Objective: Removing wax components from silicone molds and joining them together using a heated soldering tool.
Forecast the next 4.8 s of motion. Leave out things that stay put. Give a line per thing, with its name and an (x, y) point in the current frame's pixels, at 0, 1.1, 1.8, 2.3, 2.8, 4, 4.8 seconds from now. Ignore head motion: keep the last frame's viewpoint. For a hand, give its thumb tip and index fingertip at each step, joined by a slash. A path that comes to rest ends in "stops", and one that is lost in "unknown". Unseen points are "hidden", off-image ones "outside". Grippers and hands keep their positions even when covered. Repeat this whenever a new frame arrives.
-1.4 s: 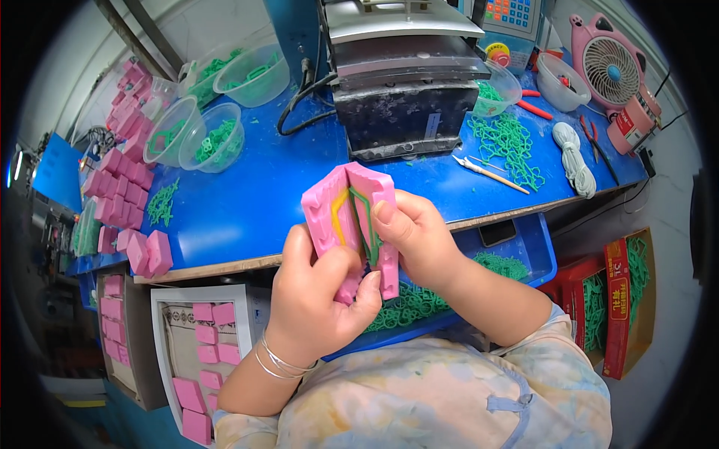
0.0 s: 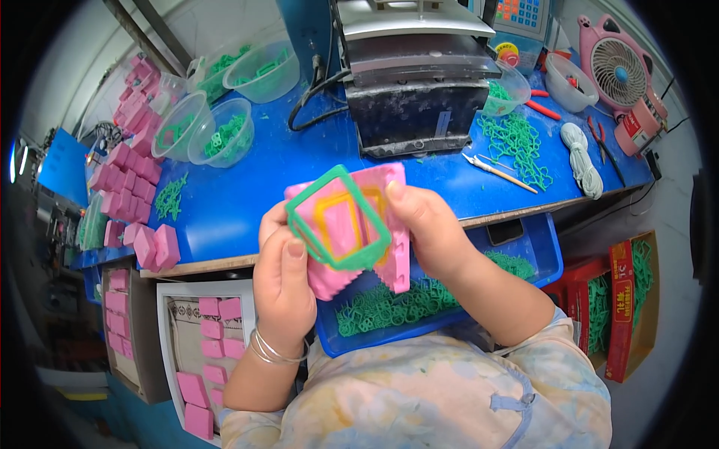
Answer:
pink silicone mold: (351, 230) (340, 207) (364, 268) (365, 259) (363, 260) (395, 253) (420, 285)
left hand: (302, 231)/(322, 221) (350, 236)/(320, 195) (374, 288)/(356, 251) (347, 316)/(355, 250) (374, 291)/(339, 244) (362, 282)/(343, 276) (409, 319)/(390, 219)
right hand: (392, 180)/(373, 223) (364, 264)/(368, 258) (383, 288)/(423, 260) (402, 286)/(389, 234) (388, 264)/(414, 236) (421, 260)/(407, 227) (392, 201)/(365, 241)

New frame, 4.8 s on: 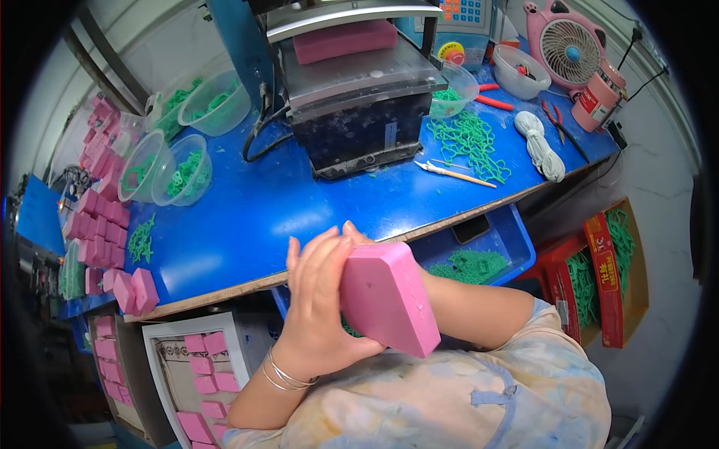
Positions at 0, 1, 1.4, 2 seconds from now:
pink silicone mold: (388, 297) (325, 262) (291, 250) (337, 281)
pink silicone mold: (345, 43) (380, 254) (331, 237) (241, 213)
clear plastic plate: hidden (376, 334) (340, 297) (334, 270)
left hand: (385, 331)/(346, 240) (347, 326)/(281, 208) (293, 296)/(265, 212) (346, 321)/(342, 273)
right hand: (348, 220)/(328, 262) (414, 318)/(363, 319) (378, 315)/(335, 308) (395, 333)/(356, 319)

